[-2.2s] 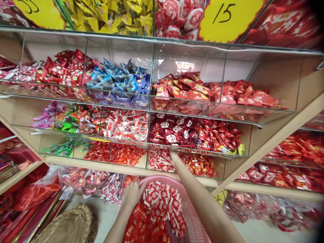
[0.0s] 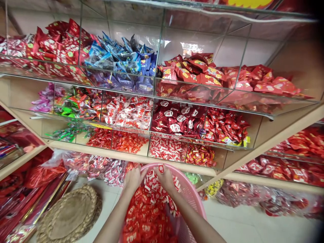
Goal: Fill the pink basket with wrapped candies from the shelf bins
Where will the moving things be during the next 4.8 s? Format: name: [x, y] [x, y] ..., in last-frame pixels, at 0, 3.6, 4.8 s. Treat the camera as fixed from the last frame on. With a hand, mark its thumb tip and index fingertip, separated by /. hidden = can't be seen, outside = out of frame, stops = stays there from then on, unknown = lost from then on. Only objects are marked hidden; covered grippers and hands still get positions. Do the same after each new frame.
left hand: [147, 168]/[140, 171] [152, 178]/[152, 171] [152, 178]/[153, 171]

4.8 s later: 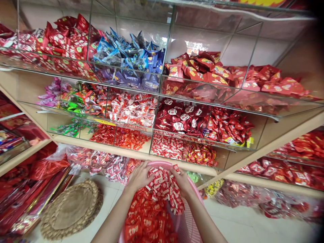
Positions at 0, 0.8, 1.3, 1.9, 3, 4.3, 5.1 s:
right hand: [171, 167]/[169, 173] [160, 171]/[160, 173] [171, 173]/[171, 173] [173, 175]/[175, 174] [175, 171]/[176, 166] [177, 191]/[176, 192] [185, 207]/[180, 202]

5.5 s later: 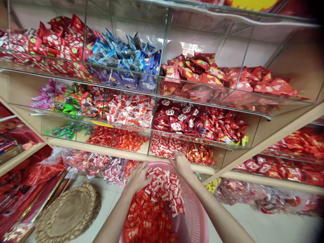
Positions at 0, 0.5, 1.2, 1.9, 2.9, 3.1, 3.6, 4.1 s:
pink plastic basket: [164, 209] [163, 207] [160, 204] [160, 204] [164, 202] [164, 201] [164, 203] [163, 206]
handful of red-and-white wrapped candies: hidden hidden hidden [168, 147] [175, 147] [174, 146] [175, 152] [170, 187]
right hand: [171, 159]/[173, 155] [153, 154]/[167, 144] [154, 153]/[168, 143] [161, 154]/[168, 145] [176, 140]/[175, 139] [178, 139]/[175, 138] [176, 145]/[175, 145] [167, 177]/[168, 177]

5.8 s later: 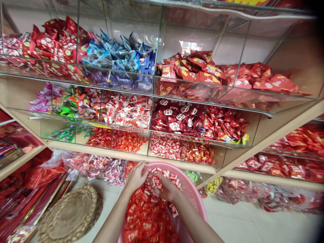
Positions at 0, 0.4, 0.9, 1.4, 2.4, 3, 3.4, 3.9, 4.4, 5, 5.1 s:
right hand: [152, 172]/[151, 174] [157, 173]/[155, 174] [150, 183]/[151, 175] [151, 175]/[152, 172] [152, 171]/[154, 169] [158, 181]/[156, 182] [156, 188]/[159, 185] [148, 195]/[154, 192] [154, 180]/[155, 178] [154, 167]/[153, 167] [154, 166]/[154, 166]

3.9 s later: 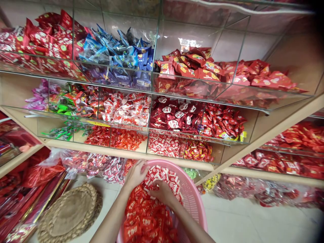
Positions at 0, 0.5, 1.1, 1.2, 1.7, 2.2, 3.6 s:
pink plastic basket: [161, 207] [161, 207] [162, 206] [162, 206] [161, 207] [162, 206] [158, 199]
right hand: [147, 192]/[153, 189] [153, 178]/[154, 176] [152, 165]/[152, 164] [153, 164]/[153, 163] [160, 171]/[160, 169] [156, 175]/[154, 168] [154, 150]/[164, 140]

